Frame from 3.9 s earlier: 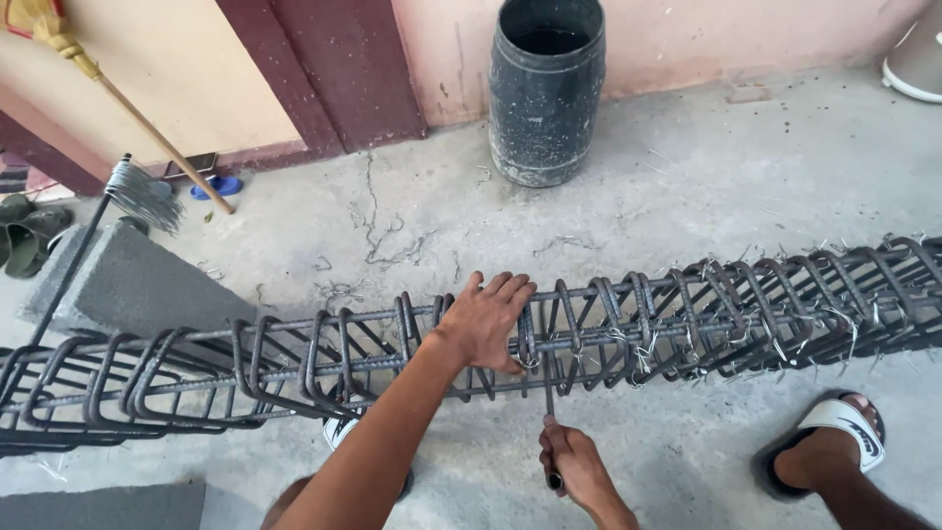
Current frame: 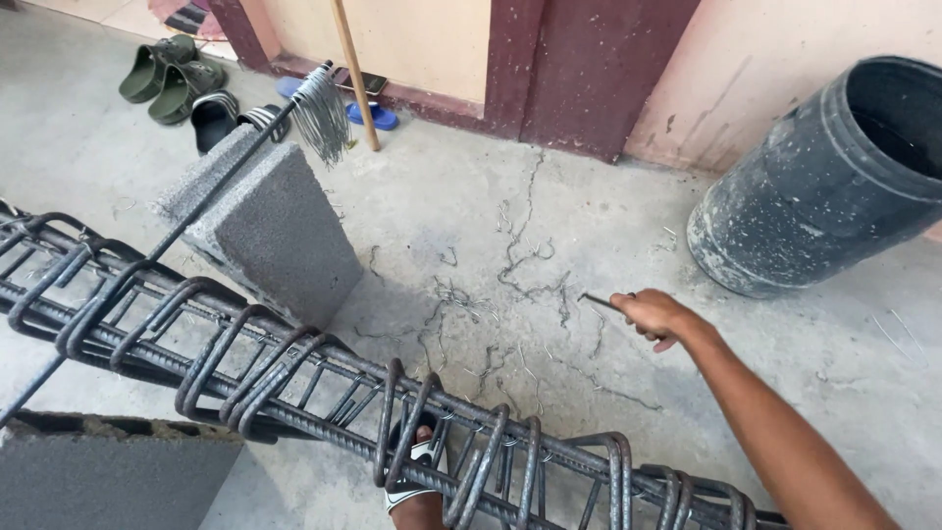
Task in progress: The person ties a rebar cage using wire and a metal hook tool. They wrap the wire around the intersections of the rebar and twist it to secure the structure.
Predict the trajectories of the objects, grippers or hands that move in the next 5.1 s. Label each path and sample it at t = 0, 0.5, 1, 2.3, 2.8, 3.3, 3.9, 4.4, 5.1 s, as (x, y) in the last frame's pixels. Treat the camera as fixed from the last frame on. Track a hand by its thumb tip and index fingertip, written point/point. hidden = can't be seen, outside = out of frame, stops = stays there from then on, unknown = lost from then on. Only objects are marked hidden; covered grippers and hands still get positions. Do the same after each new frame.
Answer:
metal rebar hook tool: (606, 305) (584, 306) (600, 308) hidden outside stops
right hand: (613, 302)/(633, 327) (592, 287)/(588, 318) (631, 284)/(616, 319) unknown

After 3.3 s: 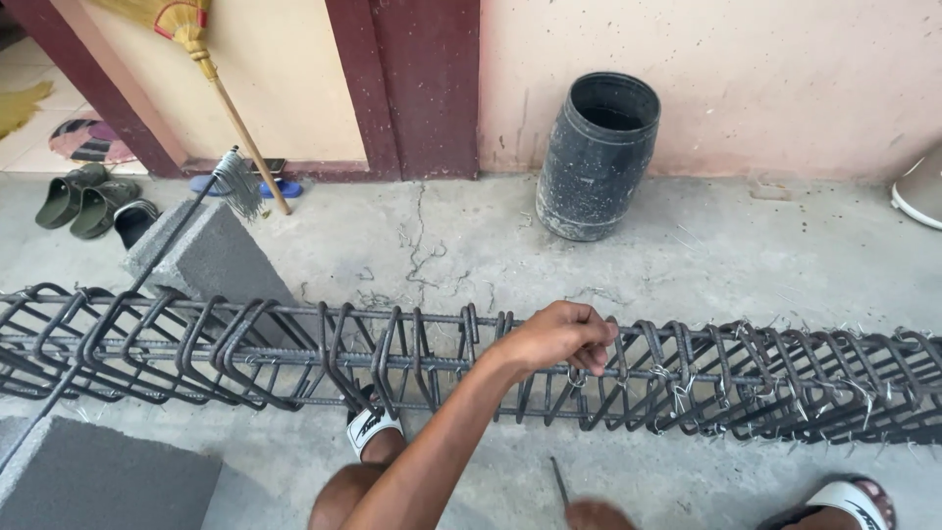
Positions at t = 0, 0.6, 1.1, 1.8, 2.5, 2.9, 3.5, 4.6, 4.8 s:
short piece of silver tie wire: (605, 339) (602, 408) (554, 434) (552, 414) (542, 406) (537, 405) (528, 403) stops
left hand: (611, 333)/(609, 347) (632, 337)/(620, 361) (512, 371)/(510, 365) (531, 401)/(523, 353) (521, 399)/(507, 371) stops
right hand: (595, 509)/(577, 502) (610, 424)/(582, 433) (578, 463)/(558, 478) (569, 439)/(550, 445) (557, 421)/(541, 431) (549, 417)/(533, 425) (538, 416)/(520, 424) stops

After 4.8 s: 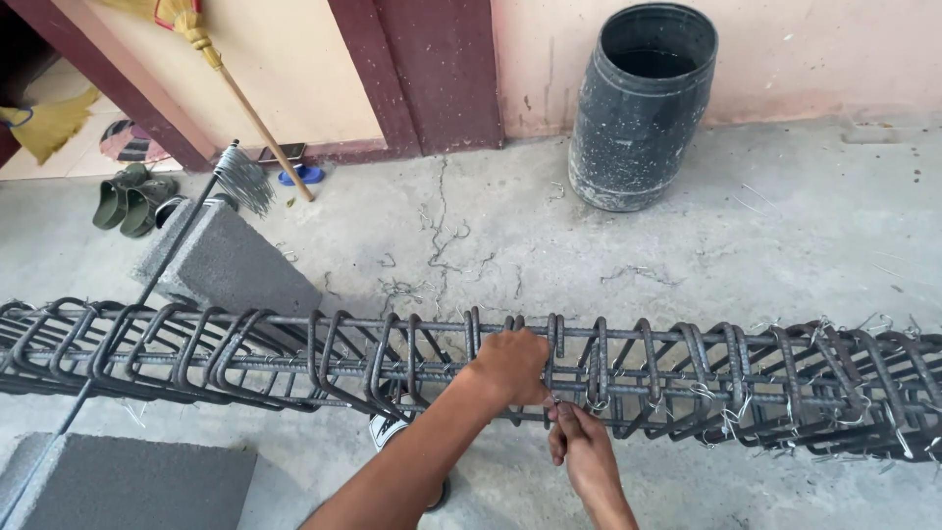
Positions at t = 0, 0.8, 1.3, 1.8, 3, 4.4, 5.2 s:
short piece of silver tie wire: (552, 400) hidden hidden hidden hidden hidden (571, 415)
left hand: (539, 397)/(525, 366) (538, 398)/(521, 377) (542, 399)/(517, 378) (533, 425)/(524, 399) (534, 372)/(526, 375) (562, 436)/(536, 419) (563, 412)/(541, 393)
right hand: (566, 407)/(547, 420) (564, 408)/(552, 427) (567, 399)/(552, 425) (571, 406)/(552, 438) (619, 459)/(603, 461) unknown

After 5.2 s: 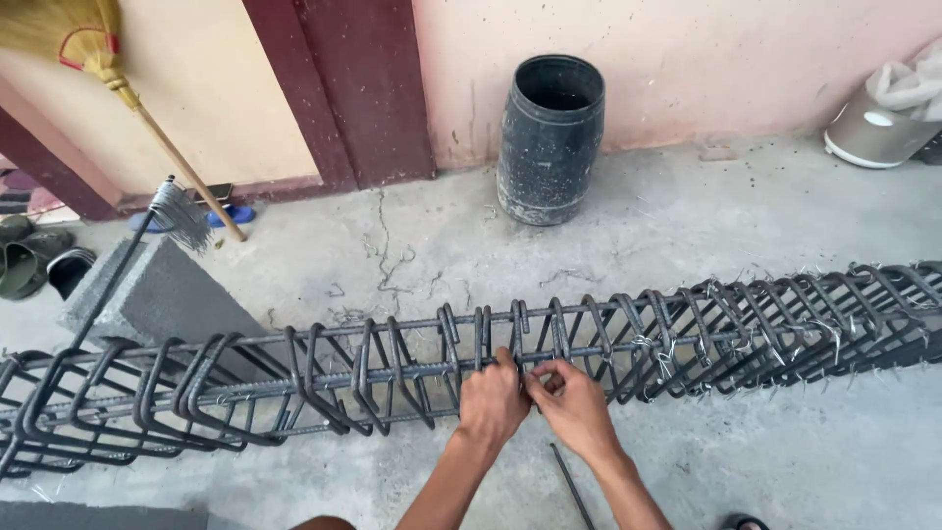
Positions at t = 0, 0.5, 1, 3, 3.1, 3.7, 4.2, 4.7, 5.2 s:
metal rebar hook tool: (573, 487) (573, 487) (573, 487) (573, 487) (573, 487) (591, 463) (614, 434) (600, 420) (604, 407)
short piece of silver tie wire: (527, 377) (529, 371) (533, 370) (521, 359) stops
left hand: (520, 378)/(499, 366) (523, 370)/(507, 361) (527, 366)/(512, 357) (534, 375)/(518, 354) (536, 376)/(520, 354) (538, 370)/(513, 341) (537, 363)/(516, 341) (539, 365)/(519, 339) (528, 366)/(519, 317)

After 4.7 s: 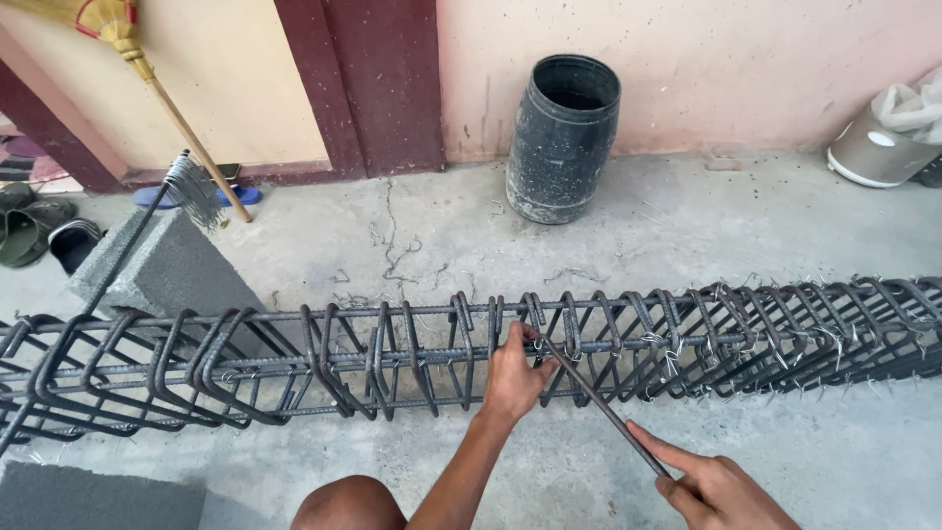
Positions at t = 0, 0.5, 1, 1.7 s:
metal rebar hook tool: (612, 418) (619, 405) (618, 405) (656, 392)
left hand: (553, 362)/(534, 336) (542, 363)/(535, 315) (541, 359)/(535, 320) (545, 364)/(543, 325)
right hand: (667, 484)/(626, 425) (693, 464)/(642, 412) (720, 475)/(666, 415) (736, 427)/(697, 403)

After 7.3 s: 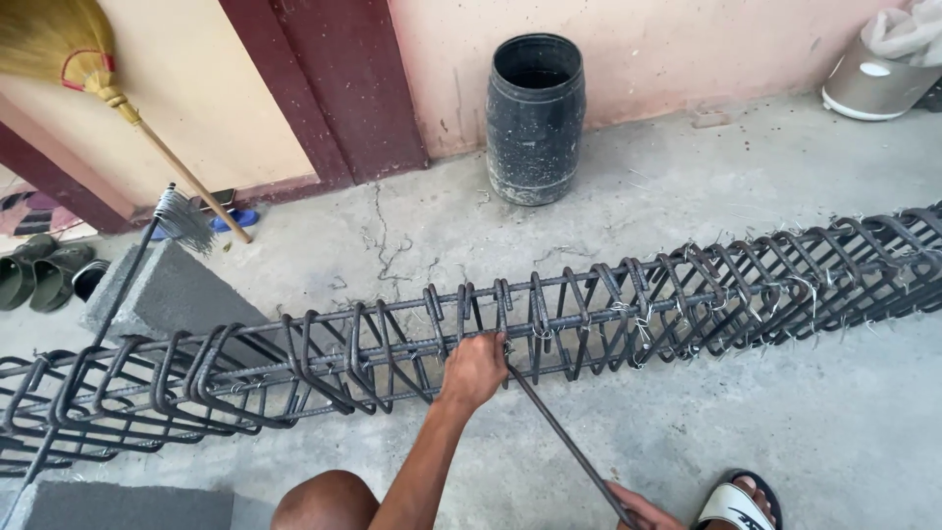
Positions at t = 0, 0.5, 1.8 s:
right hand: (621, 521)/(609, 479) (657, 495)/(603, 470) (589, 497)/(596, 518)

